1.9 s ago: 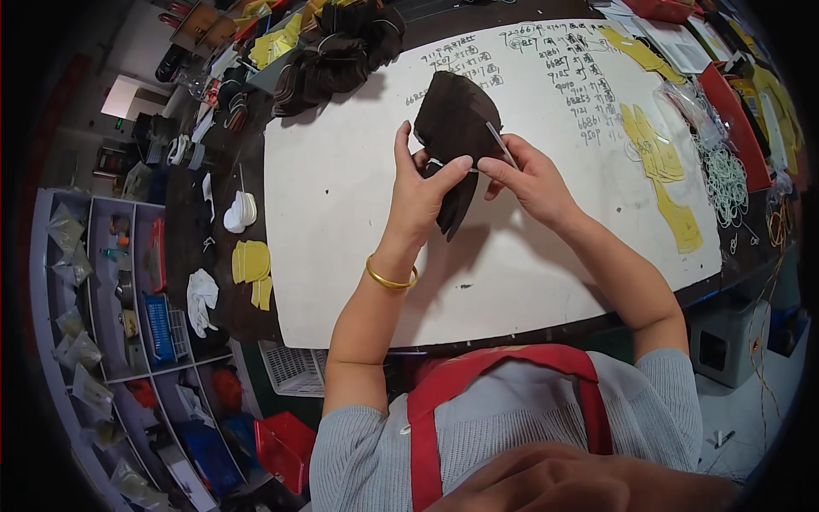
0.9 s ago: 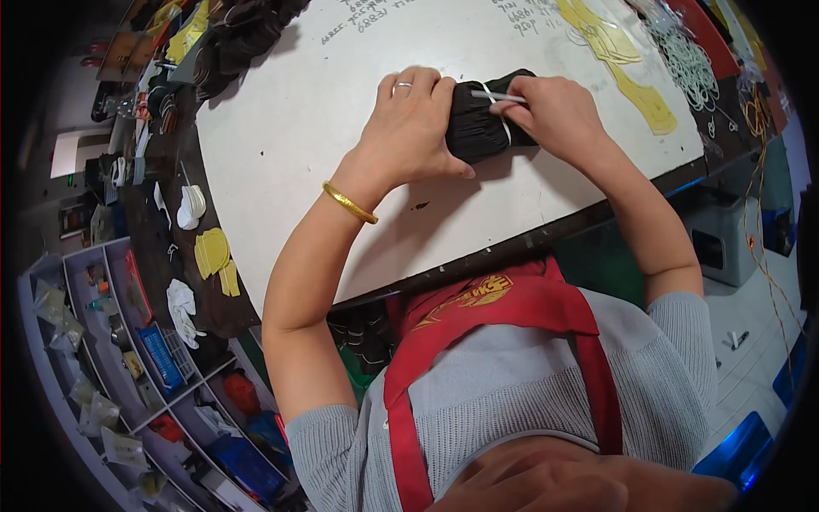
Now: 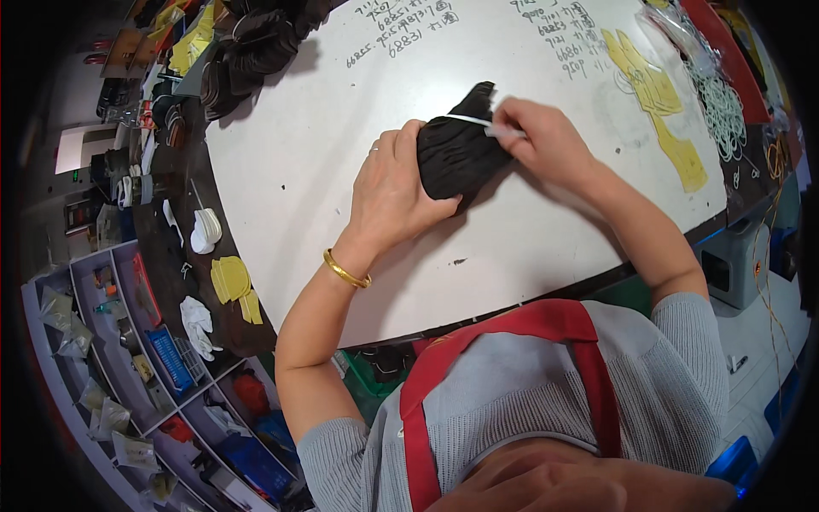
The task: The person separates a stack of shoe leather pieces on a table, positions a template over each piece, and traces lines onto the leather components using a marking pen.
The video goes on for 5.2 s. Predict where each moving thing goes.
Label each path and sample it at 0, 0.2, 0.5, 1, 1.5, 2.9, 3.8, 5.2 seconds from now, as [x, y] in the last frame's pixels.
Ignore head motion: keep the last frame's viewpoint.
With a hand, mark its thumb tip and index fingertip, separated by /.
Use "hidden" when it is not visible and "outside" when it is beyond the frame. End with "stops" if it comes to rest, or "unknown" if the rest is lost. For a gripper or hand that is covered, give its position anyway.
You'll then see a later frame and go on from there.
stack of dark brown leather pieces: [458, 148] [457, 137] [421, 142] [415, 108] [397, 139] [376, 255] [369, 261] [416, 223]
smaller stack of brown leather pieces: hidden hidden hidden hidden [384, 71] [384, 71] [392, 124] [385, 101]
silver marking pen: [508, 133] [522, 155] [609, 34] [462, 80] [423, 123] [419, 294] [379, 109] [414, 81]
left hand: [448, 197]/[421, 124] [448, 183]/[423, 110] [396, 189]/[385, 116] [408, 184]/[365, 83] [420, 194]/[386, 150] [400, 265]/[343, 245] [387, 266]/[346, 247] [391, 228]/[407, 176]
right hand: [499, 131]/[501, 125] [496, 152]/[502, 153] [587, 38]/[585, 40] [463, 86]/[449, 81] [451, 179]/[441, 121] [443, 299]/[426, 278] [408, 134]/[395, 102] [439, 105]/[431, 74]

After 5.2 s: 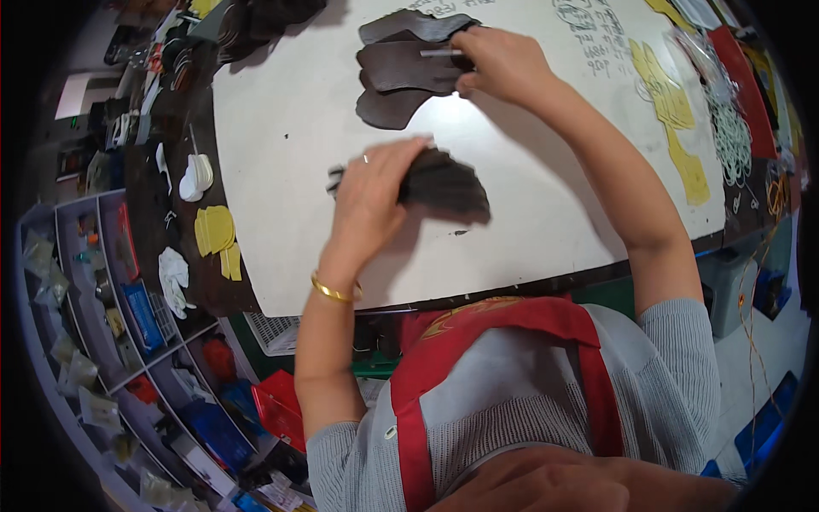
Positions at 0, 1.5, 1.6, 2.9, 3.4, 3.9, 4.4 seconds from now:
silver marking pen: [442, 52] [581, 162] [571, 168] [505, 202] [511, 217] [440, 227] [511, 211]
yellow slotted template: [688, 169] [514, 180] [505, 193] [471, 245] [474, 245] [454, 249] [477, 244]
brown leather shoe piece: hidden [473, 255] [473, 255] [472, 279] hidden hidden hidden
left hand: [394, 192]/[423, 139] [479, 325]/[489, 320] [478, 328]/[488, 321] [457, 281]/[460, 264] [477, 287]/[492, 267] [493, 295]/[491, 270] [488, 296]/[491, 272]
right hand: [462, 79]/[460, 49] [551, 176]/[542, 161] [541, 184]/[533, 169] [501, 224]/[502, 202] [509, 230]/[511, 217] [411, 252]/[421, 238] [469, 232]/[481, 220]

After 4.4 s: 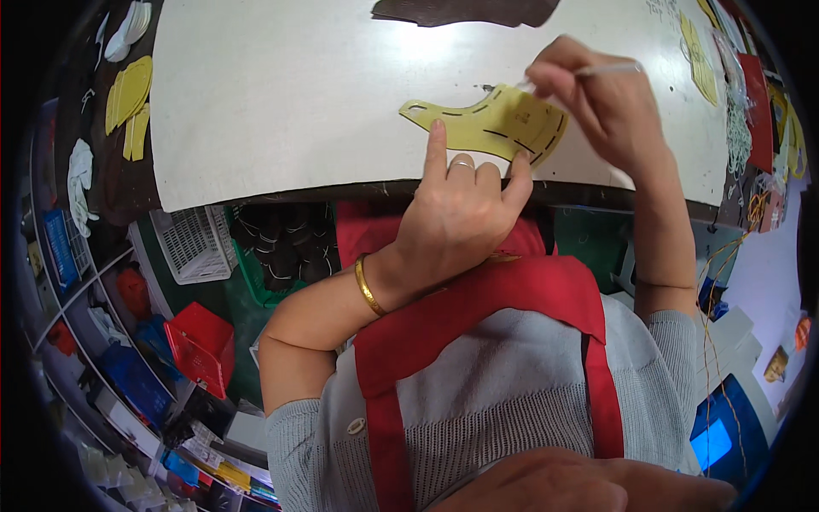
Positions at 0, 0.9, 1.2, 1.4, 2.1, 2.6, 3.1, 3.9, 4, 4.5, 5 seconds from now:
silver marking pen: [586, 73] [565, 76] [561, 78] [558, 79] [549, 82] [609, 55] [496, 60] [561, 99] [568, 119] [608, 148] [596, 116]
yellow slotted template: [493, 125] [491, 120] [592, 79] [650, 68] [492, 105] [500, 104] [473, 109] [475, 106] [481, 106] [494, 101] [615, 69]
brown leather shoe piece: hidden hidden [605, 103] [668, 115] stops
brown leather shoe piece: hidden hidden [490, 3] [502, 58] [506, 137] hidden hidden hidden hidden hidden [625, 86]
left hand: [500, 196]/[508, 164] [492, 179]/[508, 150] [495, 106]/[505, 75] [482, 141]/[483, 88] [492, 192]/[484, 135] [484, 161]/[515, 126] [496, 173]/[505, 133] [501, 172]/[512, 130] [499, 174]/[510, 132] [494, 165]/[512, 130] [507, 104]/[523, 53]
right hand: [520, 84]/[531, 80] [567, 88]/[562, 82] [629, 84]/[618, 80] [676, 81]/[665, 70] [534, 81]/[535, 70] [580, 60]/[584, 44] [461, 69]/[481, 63] [505, 99]/[521, 90] [523, 112]/[540, 105] [549, 115]/[563, 116] [646, 85]/[637, 81]

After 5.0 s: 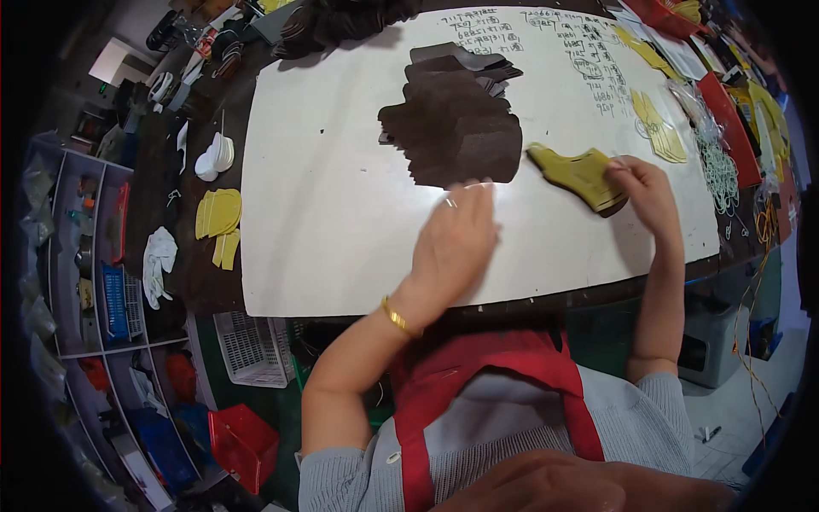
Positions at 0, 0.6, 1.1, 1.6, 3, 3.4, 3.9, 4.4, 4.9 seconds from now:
silver marking pen: [556, 226] [548, 204] [550, 201] [572, 197] [532, 237] [581, 235] [522, 220] [606, 186] [538, 208]
yellow slotted template: [580, 174] [498, 234] [498, 239] [498, 240] [481, 244] [495, 243] [494, 238] [542, 202] [492, 234]
brown leather shoe piece: [584, 188] [583, 165] [583, 165] [583, 165] [583, 165] [583, 165] [583, 165] hidden hidden
brown leather shoe piece: [471, 156] [508, 263] [506, 267] hidden hidden hidden [513, 265] [574, 165] [574, 165]
brown leather shoe piece: hidden hidden hidden hidden hidden hidden [469, 148] [492, 236] [511, 262]
left hand: [495, 235]/[495, 196] [501, 302]/[491, 257] [480, 280]/[486, 252] [489, 284]/[507, 259] [495, 288]/[506, 260] [499, 291]/[509, 261] [492, 269]/[502, 245] [492, 295]/[489, 248] [501, 303]/[484, 255]
right hand: [607, 176]/[601, 175] [523, 211]/[523, 207] [535, 221]/[534, 206] [550, 201]/[551, 186] [495, 246]/[509, 238] [547, 229]/[563, 236] [531, 224]/[532, 213] [580, 181]/[574, 175] [519, 213]/[520, 206]

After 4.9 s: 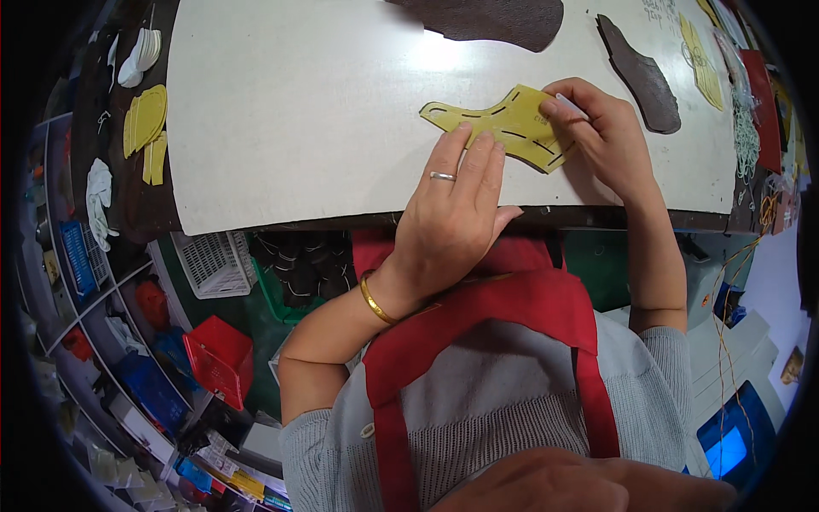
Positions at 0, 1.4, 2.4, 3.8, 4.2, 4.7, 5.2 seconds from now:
silver marking pen: [571, 106] [496, 80] [597, 204] hidden [689, 114] [580, 106] [593, 104]
yellow slotted template: [507, 125] [476, 124] [509, 126] [550, 103] [602, 88] [514, 124] [522, 123]
brown leather shoe piece: [525, 164] hidden hidden [563, 141] [643, 79] stops
brown leather shoe piece: hidden hidden hidden [493, 13] [530, 121] [532, 161] hidden
left hand: [506, 215]/[496, 151] [518, 209]/[531, 155] [516, 204]/[534, 152] [522, 184]/[541, 131] [508, 201]/[520, 142] [512, 218]/[505, 152] [494, 165]/[526, 141]
right hand: [546, 105]/[545, 98] [443, 94]/[461, 90] [562, 155]/[578, 162] [616, 97]/[608, 93] [667, 92]/[654, 79] [562, 106]/[558, 94] [573, 118]/[579, 94]

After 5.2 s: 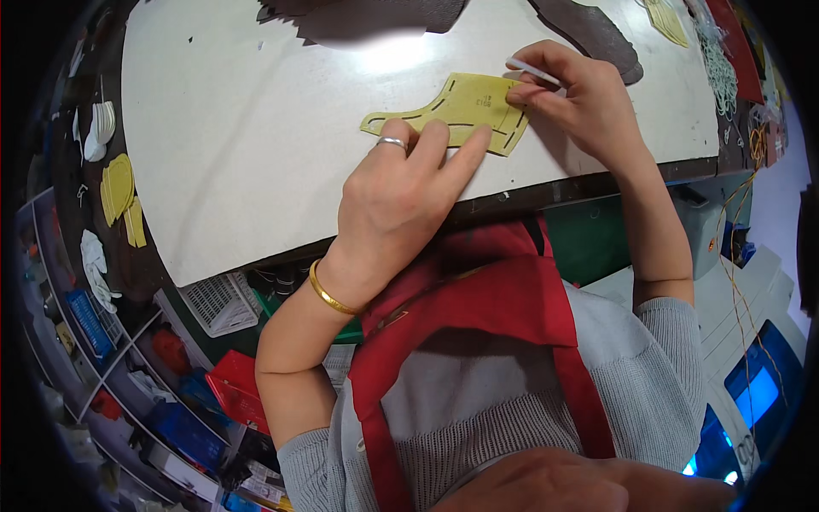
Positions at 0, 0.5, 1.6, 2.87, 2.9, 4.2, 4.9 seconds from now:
silver marking pen: [535, 73] [470, 49] [603, 112] [520, 108] [520, 104] hidden [497, 83]
yellow slotted template: [458, 113] [445, 124] [460, 117] [473, 115] [472, 114] [613, 17] [441, 130]
brown leather shoe piece: hidden hidden hidden [459, 134] [458, 133] [578, 27] [578, 27]
brown leather shoe piece: hidden hidden hidden [404, 7] [404, 7] [415, 67] [467, 163]
left hand: [437, 165]/[465, 131] [479, 201]/[484, 144] [484, 202]/[491, 142] [492, 190]/[504, 141] [493, 186]/[506, 139] [412, 139]/[402, 109] [460, 217]/[430, 164]
right hand: [516, 93]/[517, 66] [410, 73]/[420, 78] [541, 104]/[549, 107] [513, 117]/[519, 89] [515, 117]/[521, 90] [647, 25]/[638, 15] [470, 96]/[465, 83]

